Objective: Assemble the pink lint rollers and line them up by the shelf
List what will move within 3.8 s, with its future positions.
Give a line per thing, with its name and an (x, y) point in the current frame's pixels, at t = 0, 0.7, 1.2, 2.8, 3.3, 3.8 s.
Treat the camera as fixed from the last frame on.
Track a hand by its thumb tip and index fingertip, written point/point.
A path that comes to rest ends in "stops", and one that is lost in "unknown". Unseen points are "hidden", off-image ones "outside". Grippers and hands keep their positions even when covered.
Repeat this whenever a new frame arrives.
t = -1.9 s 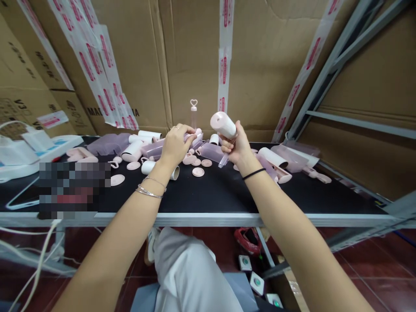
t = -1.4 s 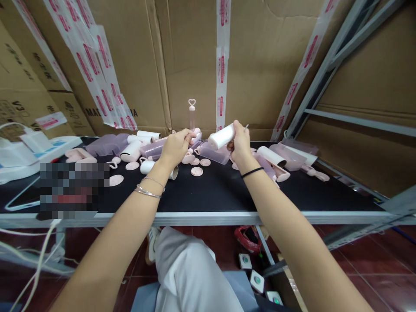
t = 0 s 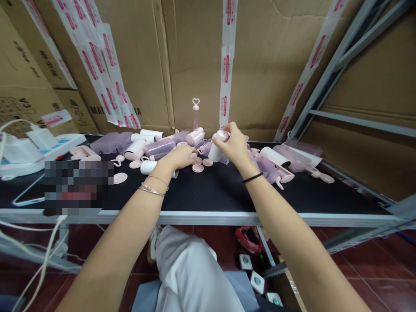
white lint roll: (218, 146) (215, 153) (202, 140) (186, 138) (177, 136) (206, 162)
thin metal pin tool: hidden hidden (214, 137) (200, 150) (206, 146) (212, 142)
left hand: (197, 160)/(197, 159) (200, 153)/(203, 149) (207, 150)/(203, 127) (190, 128)/(187, 133) (178, 124)/(175, 128) (184, 131)/(184, 132)
right hand: (214, 138)/(223, 133) (206, 147)/(214, 139) (216, 130)/(215, 139) (201, 151)/(197, 155) (198, 158)/(196, 162) (218, 145)/(212, 145)

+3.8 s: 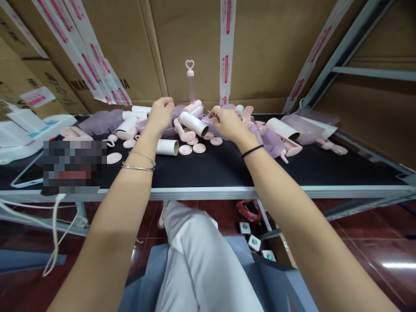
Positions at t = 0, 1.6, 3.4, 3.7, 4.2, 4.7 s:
pink roller frame: (184, 133) (195, 121) (199, 140) (185, 160) stops
thin metal pin tool: (209, 115) hidden hidden hidden (227, 95) (275, 70)
left hand: (176, 103)/(177, 105) (198, 124)/(196, 116) (186, 127)/(183, 114) (179, 112)/(172, 103) (182, 108)/(182, 104) (196, 164)/(201, 157)
right hand: (215, 119)/(208, 119) (201, 125)/(200, 129) unknown

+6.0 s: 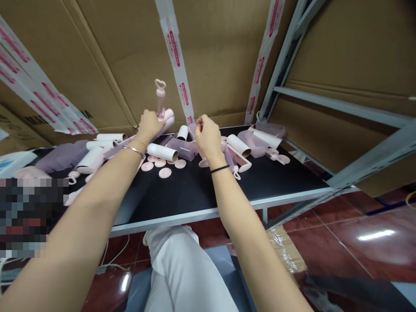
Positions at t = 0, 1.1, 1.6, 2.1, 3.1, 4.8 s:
pink lint roller with heart-tipped handle: hidden (170, 130) (200, 114) (219, 115) (262, 119) (156, 131)
right hand: (199, 125)/(194, 124) (185, 116)/(190, 122) (220, 113)/(216, 122) unknown

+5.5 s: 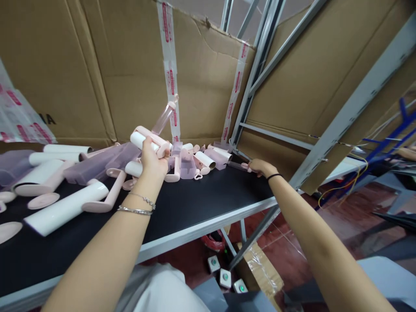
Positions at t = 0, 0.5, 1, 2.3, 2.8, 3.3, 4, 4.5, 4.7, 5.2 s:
pink lint roller with heart-tipped handle: (151, 143) (145, 142) (172, 128) (157, 173) (161, 184) (166, 203) (145, 197) (157, 195) (154, 195) (153, 190)
left hand: (150, 137)/(153, 139) (148, 136)/(147, 141) (172, 148)/(166, 132) (153, 145)/(154, 153) (166, 170)/(159, 158) (187, 189)/(176, 179) (167, 190)/(177, 179) (160, 168)/(160, 165) (154, 164)/(157, 164) (133, 141)/(141, 144)
right hand: (246, 169)/(247, 172) (226, 150)/(224, 148) (152, 141)/(164, 132) (146, 175)/(153, 161) (173, 145)/(178, 150) (191, 157)/(191, 154) (188, 156)/(189, 160) (159, 179)/(173, 183) (148, 185)/(167, 186) (152, 172)/(166, 178)

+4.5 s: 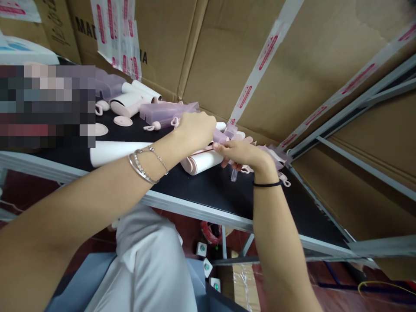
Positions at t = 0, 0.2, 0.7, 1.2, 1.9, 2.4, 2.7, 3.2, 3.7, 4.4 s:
pink lint roller with heart-tipped handle: (203, 160) (199, 160) (200, 154) (211, 146) (226, 135) (225, 132) (225, 132) (230, 122) (240, 109) (223, 117)
left hand: (216, 136)/(215, 134) (212, 130)/(212, 132) (204, 97)/(208, 104) (201, 101)/(209, 102) (218, 148)/(224, 126) (213, 144)/(221, 132) (215, 146)/(221, 128) (221, 139)/(231, 105) (236, 124)/(239, 95) (222, 112)/(229, 111)
right hand: (210, 147)/(221, 158) (198, 147)/(213, 157) (207, 137)/(215, 150) unknown

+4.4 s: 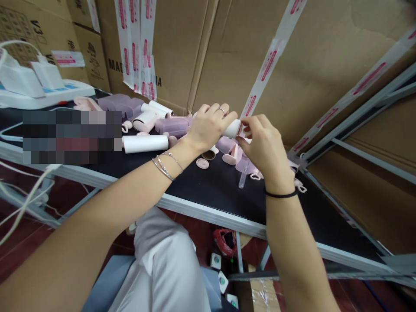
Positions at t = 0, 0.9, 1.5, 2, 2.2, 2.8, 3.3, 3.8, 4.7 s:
pink lint roller with heart-tipped handle: (229, 128) (220, 133) (221, 131) (219, 117) (209, 110) (202, 113) (218, 127) (218, 135) (221, 143)
left hand: (227, 124)/(234, 122) (216, 132)/(223, 128) (214, 136)/(223, 129) (222, 126)/(224, 111) (218, 117)/(214, 103) (212, 114)/(205, 105) (215, 134)/(218, 122) (211, 137)/(217, 130) (213, 145)/(222, 138)
right hand: (239, 136)/(235, 128) (229, 141)/(225, 141) (232, 137)/(225, 130) (242, 133)/(237, 130) (246, 134)/(240, 128) (227, 140)/(227, 138) (226, 136)/(224, 120) (225, 142)/(222, 132) (219, 153)/(226, 137)

